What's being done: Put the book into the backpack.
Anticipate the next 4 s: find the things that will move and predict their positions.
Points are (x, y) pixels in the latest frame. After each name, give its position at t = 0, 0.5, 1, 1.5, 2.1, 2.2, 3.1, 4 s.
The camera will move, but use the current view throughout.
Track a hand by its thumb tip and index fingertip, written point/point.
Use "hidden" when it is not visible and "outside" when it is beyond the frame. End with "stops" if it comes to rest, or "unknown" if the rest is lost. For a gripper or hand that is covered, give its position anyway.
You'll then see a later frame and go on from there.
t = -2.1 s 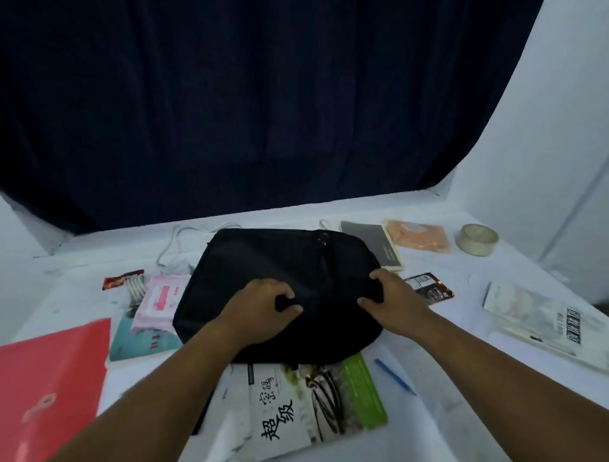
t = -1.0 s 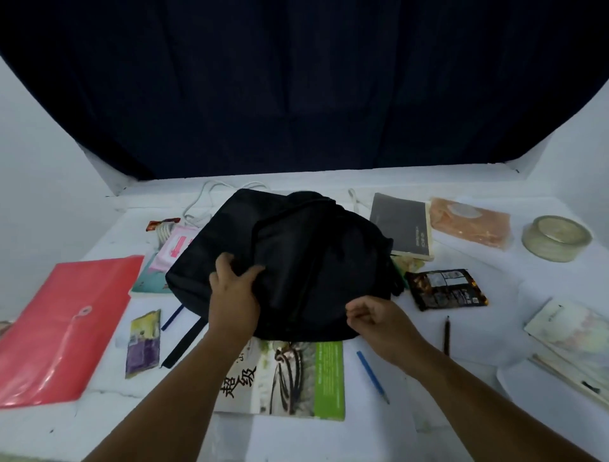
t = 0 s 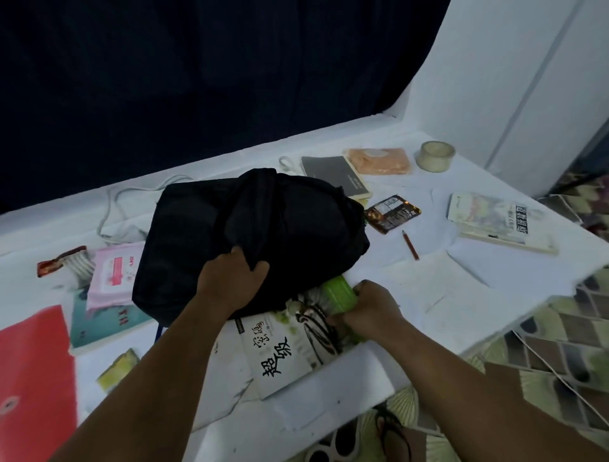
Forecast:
black backpack: (247, 243) (246, 241) (237, 243) (241, 244) (290, 224) (291, 221) (275, 247) (230, 294)
white and green book: (300, 333) (329, 316) (415, 240) (345, 188) (265, 210) (255, 220) hidden hidden
left hand: (262, 258)/(239, 262) (252, 256)/(232, 259) (271, 252)/(251, 263) (272, 235)/(241, 230) (244, 199)/(242, 202) (245, 196)/(242, 198) (192, 270)/(150, 296) (69, 364)/(68, 368)
right hand: (323, 322)/(350, 307) (348, 301)/(369, 269) (446, 228)/(436, 189) (373, 178)/(376, 158) (270, 187)/(273, 181) (253, 201)/(260, 201) (341, 210)/(355, 203) (332, 215)/(318, 190)

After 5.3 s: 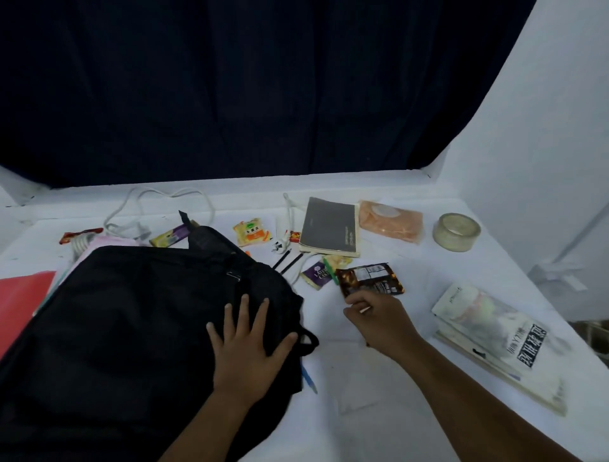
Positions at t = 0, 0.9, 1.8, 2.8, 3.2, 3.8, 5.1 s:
black backpack: (152, 348) (152, 348) (165, 355) (160, 375) (148, 369) (162, 347) (138, 364)
gray book: (330, 227) (331, 223) (303, 274) (223, 307) (210, 298) (163, 326) hidden
left hand: (293, 330)/(264, 292) (290, 328)/(267, 299) (118, 339)/(123, 301) (140, 321)/(132, 287) (96, 305)/(88, 267) (93, 298)/(84, 260) (10, 307)/(7, 306)
right hand: (346, 309)/(344, 302) (333, 243)/(348, 247) (357, 238)/(334, 247) (264, 284)/(256, 267) (240, 270)/(232, 256) (177, 325)/(180, 304) (58, 280)/(61, 261)

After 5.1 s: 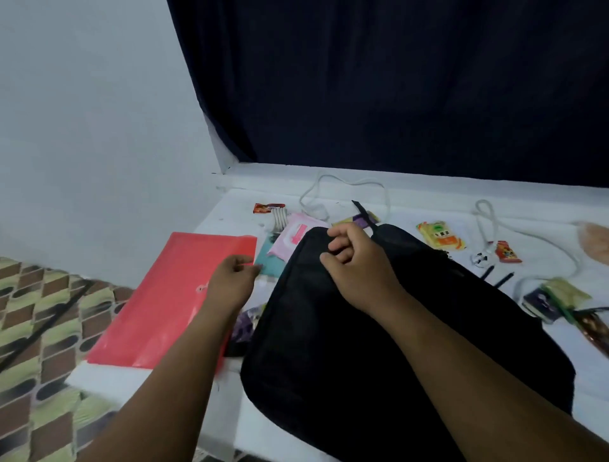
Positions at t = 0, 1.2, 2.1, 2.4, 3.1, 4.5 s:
black backpack: (400, 348) (400, 348) (400, 348) (400, 348) (375, 349) (389, 349)
teal book with tree cover: (268, 259) (264, 245) (318, 228) (418, 247) outside (503, 329)
left hand: (258, 266)/(257, 264) (261, 254)/(249, 254) (260, 239)/(254, 214) (351, 262)/(352, 239) (558, 379)/(510, 359) (384, 316)/(377, 272)
right hand: (325, 254)/(326, 236) (300, 296)/(315, 272) (374, 229)/(355, 234) (471, 257)/(470, 239) outside (562, 335)/(552, 309)

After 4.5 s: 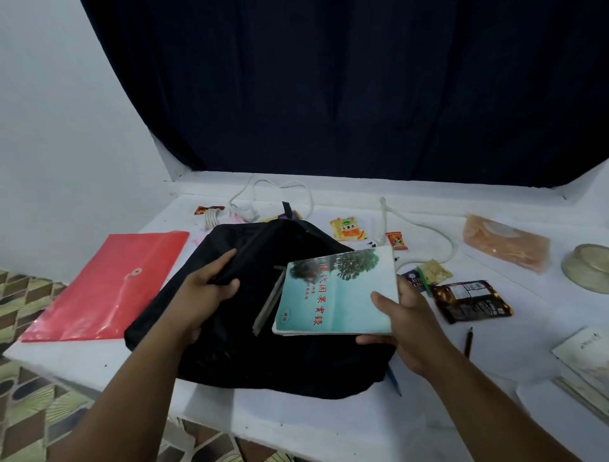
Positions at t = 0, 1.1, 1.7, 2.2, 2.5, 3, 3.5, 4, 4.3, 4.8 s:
black backpack: (257, 314) (266, 299) (263, 301) (253, 309) (346, 300) stops
teal book with tree cover: (336, 292) (258, 293) (261, 278) hidden hidden hidden hidden hidden hidden hidden
white book with black title: (584, 367) (584, 367) (584, 367) (584, 367) (584, 367) outside outside outside outside outside
left hand: (240, 285)/(239, 250) (216, 264)/(219, 232) (216, 269)/(217, 239) (332, 291)/(323, 268) (449, 350)/(444, 336) (436, 372)/(429, 357) (437, 370)/(429, 354) (437, 370)/(428, 355) (444, 368)/(437, 349) (567, 342)/(552, 321)
right hand: (371, 294)/(371, 275) (251, 309)/(267, 284) (257, 314)/(262, 281) (377, 303)/(379, 289) (517, 353)/(519, 335) outside outside outside outside outside

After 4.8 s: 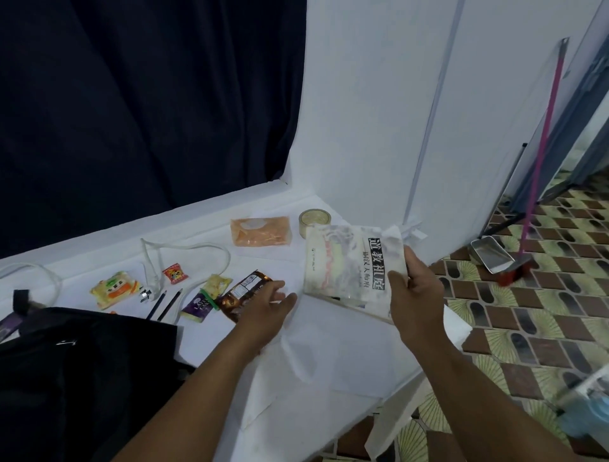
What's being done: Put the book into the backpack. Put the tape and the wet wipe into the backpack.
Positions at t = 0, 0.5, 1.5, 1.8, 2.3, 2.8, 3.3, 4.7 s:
black backpack: (81, 386) (81, 386) (81, 386) (81, 386) outside outside outside outside
white book with black title: (354, 267) (328, 285) (253, 297) (195, 313) (94, 359) (3, 398) outside hidden
left hand: (294, 293)/(287, 281) (286, 286)/(289, 277) (179, 327)/(194, 321) (108, 380)/(69, 378) outside outside outside (177, 328)/(180, 327)
right hand: (396, 279)/(382, 249) (380, 290)/(378, 265) (301, 300)/(293, 282) (243, 311)/(231, 290) (150, 339)/(138, 323) (74, 351)/(50, 346) outside (237, 278)/(228, 277)

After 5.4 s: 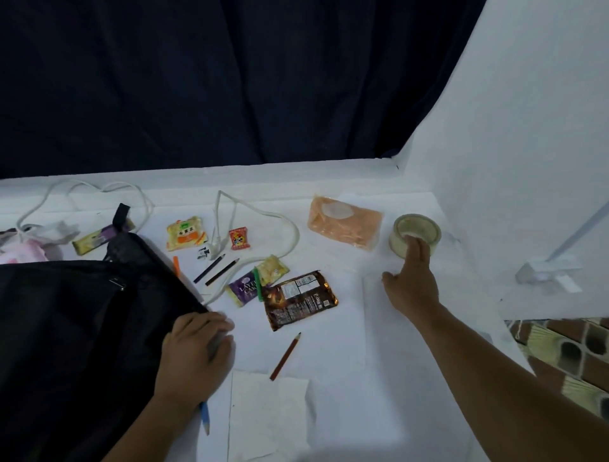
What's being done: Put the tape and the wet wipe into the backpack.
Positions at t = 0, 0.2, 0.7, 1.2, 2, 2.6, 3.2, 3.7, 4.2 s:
black backpack: (90, 352) (90, 352) (90, 352) (90, 352) (75, 375) (76, 370) (85, 357) (83, 363) (76, 366)
roll of clear tape: (415, 236) (405, 237) (354, 253) (236, 294) (97, 345) (51, 384) outside hidden hidden
left hand: (226, 340)/(230, 331) (226, 338)/(230, 329) (229, 339)/(232, 328) (145, 368)/(108, 339) (36, 436)/outside outside outside outside outside
right hand: (387, 274)/(411, 240) (386, 266)/(401, 250) (344, 274)/(361, 267) (210, 343)/(235, 325) (52, 409)/(76, 380) (20, 446)/(36, 401) outside outside (6, 327)/outside

